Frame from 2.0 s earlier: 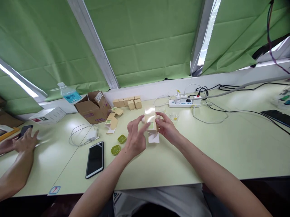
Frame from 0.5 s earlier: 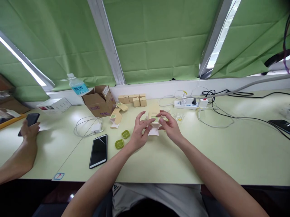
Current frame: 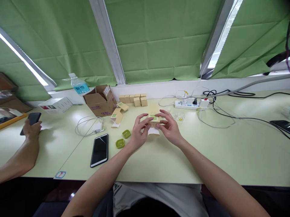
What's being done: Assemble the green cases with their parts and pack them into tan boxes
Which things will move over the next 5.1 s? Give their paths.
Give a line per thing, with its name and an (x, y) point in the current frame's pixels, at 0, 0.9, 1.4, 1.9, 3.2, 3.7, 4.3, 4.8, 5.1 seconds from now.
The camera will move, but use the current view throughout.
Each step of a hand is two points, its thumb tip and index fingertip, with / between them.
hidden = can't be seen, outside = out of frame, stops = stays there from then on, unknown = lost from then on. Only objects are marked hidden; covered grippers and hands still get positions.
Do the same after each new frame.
tan box with green label: (154, 121) (153, 119) (152, 120) (153, 119) (145, 128) stops
green case lid: (120, 143) (120, 143) (120, 143) (120, 143) (120, 143) (121, 144) (148, 121) (152, 123) (152, 123)
small yellow loop: hidden hidden hidden hidden hidden hidden (168, 116) (159, 122) (157, 125)
left hand: (149, 125)/(153, 119) (148, 127)/(150, 125) (148, 126)/(148, 121) (148, 126)/(149, 120) (130, 127)/(134, 118) (121, 148)/(119, 142) (149, 127)/(149, 118) (154, 129)/(153, 118) (155, 131)/(154, 118)
right hand: (156, 124)/(156, 116) (158, 122)/(156, 116) (153, 128)/(154, 118) (155, 126)/(154, 120) (168, 126)/(168, 127) (168, 125)/(167, 125) (169, 113)/(166, 116) (161, 123)/(158, 122) (161, 125)/(156, 126)

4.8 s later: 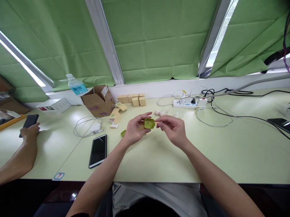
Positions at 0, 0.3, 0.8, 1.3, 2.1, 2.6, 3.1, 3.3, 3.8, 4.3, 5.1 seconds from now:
green case lid: (150, 124) (149, 124) (150, 129) (152, 130) (153, 132) (154, 134) (155, 133) (146, 120) (137, 112) (139, 116) (148, 121)
small yellow loop: (156, 122) (154, 125) hidden hidden (153, 132) hidden hidden hidden hidden (139, 116) (140, 117)
pale pink ball: hidden hidden hidden hidden hidden hidden hidden hidden hidden (150, 112) (157, 134)
left hand: (152, 130)/(151, 118) (153, 131)/(152, 119) (149, 132)/(152, 119) (151, 134)/(150, 123) (149, 135)/(150, 124) (151, 137)/(148, 126) (151, 136)/(149, 125) (142, 124)/(141, 116) (132, 112)/(135, 109) (135, 116)/(140, 111) (143, 121)/(147, 116)
right hand: (158, 123)/(156, 123) (159, 126)/(153, 127) (156, 127)/(152, 128) (157, 127)/(152, 131) (155, 132)/(152, 124) (152, 134)/(149, 129) (153, 132)/(151, 128) (168, 113)/(167, 109) (150, 118)/(151, 114) (148, 112)/(149, 109) (156, 139)/(148, 128)

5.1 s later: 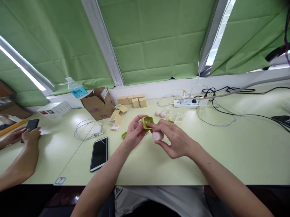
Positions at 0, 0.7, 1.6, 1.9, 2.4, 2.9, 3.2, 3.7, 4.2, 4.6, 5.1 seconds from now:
green case lid: (148, 123) (147, 121) (153, 125) (154, 125) (155, 125) (155, 125) (154, 125) (148, 121) (140, 117) (140, 117) (146, 119)
small yellow loop: (140, 118) (140, 118) (147, 126) (148, 126) (150, 127) (150, 128) (149, 129) (143, 121) (143, 120) stops
pale pink ball: (158, 136) (162, 120) (159, 123) (159, 125) (159, 124) (159, 123) (158, 123) (152, 122) (145, 117) (145, 116) (151, 120)
clear plastic case: (179, 116) (179, 116) (179, 116) (179, 116) (179, 116) (179, 116) (179, 116) (179, 116) (180, 115) (181, 115) (157, 123)
left hand: (143, 122)/(147, 117) (143, 122)/(145, 116) (152, 128)/(150, 119) (153, 128)/(152, 120) (156, 129)/(155, 120) (157, 130)/(154, 121) (156, 130)/(153, 120) (148, 123)/(149, 114) (139, 117)/(143, 111) (140, 116)/(142, 110) (147, 120)/(146, 113)
right hand: (157, 140)/(149, 130) (160, 123)/(159, 115) (157, 125)/(156, 123) (156, 125)/(157, 125) (155, 124)/(156, 124) (155, 123)/(155, 122) (155, 123)/(155, 121) (157, 126)/(157, 111) (180, 112)/(178, 105) (180, 116)/(181, 110) (156, 127)/(154, 115)

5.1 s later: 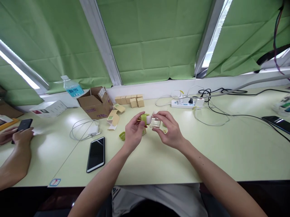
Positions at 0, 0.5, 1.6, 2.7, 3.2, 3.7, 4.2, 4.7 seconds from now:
tan box with green label: (143, 130) (143, 130) (143, 130) (148, 134) (148, 134) (151, 135) (152, 130) (153, 131)
green case lid: (144, 119) (150, 122) (161, 115) (154, 125) (154, 124) (154, 128) (154, 129) (154, 131)
small yellow loop: (139, 120) hidden (160, 111) (159, 121) (158, 121) hidden hidden hidden
pale pink ball: (149, 120) (154, 124) (159, 119) (149, 127) hidden hidden hidden hidden
clear plastic case: (155, 123) (155, 125) (159, 119) (147, 127) (148, 128) hidden hidden hidden
left hand: (145, 120)/(145, 113) (153, 128)/(150, 113) (131, 122)/(132, 114) (154, 136)/(153, 134) (154, 134)/(151, 133) (152, 135)/(153, 126) (155, 137)/(153, 125) (157, 135)/(152, 132)
right hand: (154, 127)/(152, 115) (153, 127)/(151, 116) (164, 117)/(160, 111) (151, 130)/(151, 120) (152, 129)/(154, 120) (154, 132)/(153, 123) (157, 132)/(157, 136) (161, 130)/(155, 120)

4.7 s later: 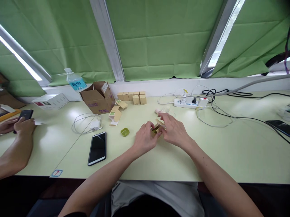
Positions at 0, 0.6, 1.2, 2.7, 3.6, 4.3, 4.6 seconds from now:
tan box with green label: (158, 128) (155, 133) (157, 132) (139, 107) hidden (131, 99) (131, 99)
left hand: (159, 132)/(154, 129) (150, 129)/(152, 128) (150, 128)/(152, 126) (138, 110)/(136, 102) unknown
right hand: (163, 128)/(158, 118) (157, 130)/(157, 128) (160, 133)/(157, 135) (168, 115)/(166, 118) (164, 119)/(161, 119) (155, 131)/(156, 134) (153, 134)/(153, 137)

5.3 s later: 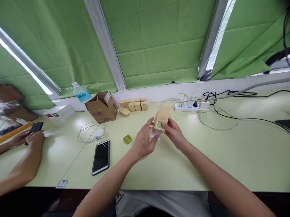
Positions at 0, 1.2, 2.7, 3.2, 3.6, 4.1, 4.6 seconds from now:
green case lid: (127, 139) (127, 139) (127, 139) (127, 139) (127, 139) (128, 139) (124, 129)
tan box with green label: (161, 120) (156, 121) (154, 121) (153, 121) (154, 123) (145, 130) (145, 129)
left hand: (158, 135)/(155, 118) (149, 131)/(153, 121) (148, 130)/(148, 122) (152, 130)/(151, 124) (132, 126)/(131, 120) (130, 143)/(128, 137) (128, 133)/(124, 126)
right hand: (161, 122)/(161, 117) (159, 127)/(159, 116) (155, 133)/(156, 120) (156, 129)/(155, 121) (156, 131)/(158, 115) (149, 140)/(142, 132) (173, 131)/(173, 133)

